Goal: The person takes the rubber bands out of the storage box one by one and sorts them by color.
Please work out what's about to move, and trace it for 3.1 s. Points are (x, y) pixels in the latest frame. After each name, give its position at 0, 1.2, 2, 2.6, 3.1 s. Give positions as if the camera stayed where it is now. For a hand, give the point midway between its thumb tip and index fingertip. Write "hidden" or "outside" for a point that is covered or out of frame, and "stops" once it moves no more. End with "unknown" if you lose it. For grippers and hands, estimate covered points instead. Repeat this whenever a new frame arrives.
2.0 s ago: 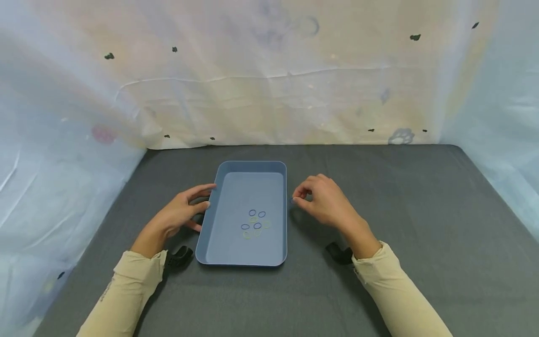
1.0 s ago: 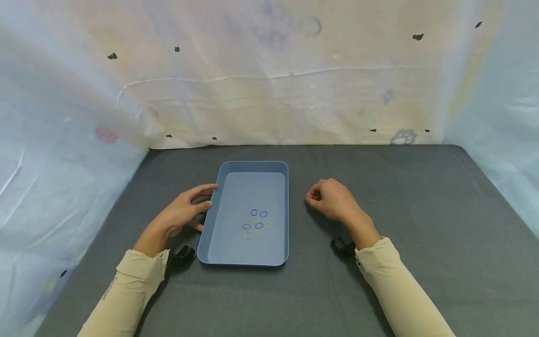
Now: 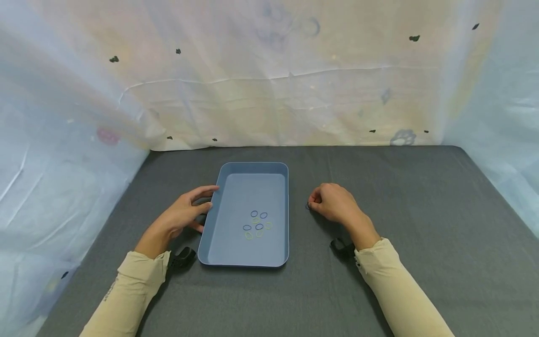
right hand: (308, 206) (307, 204) (302, 198) (298, 198) (289, 202)

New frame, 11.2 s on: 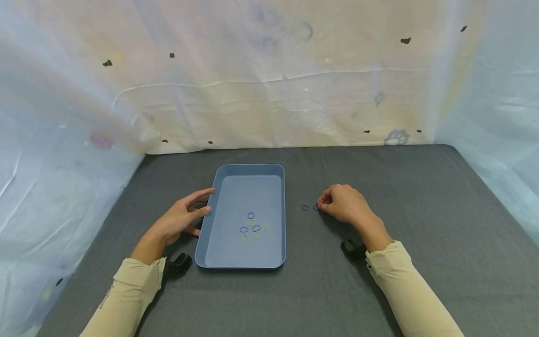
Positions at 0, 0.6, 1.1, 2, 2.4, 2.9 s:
right hand: (317, 207) (315, 203) (312, 201) (303, 197) (290, 204) (277, 208)

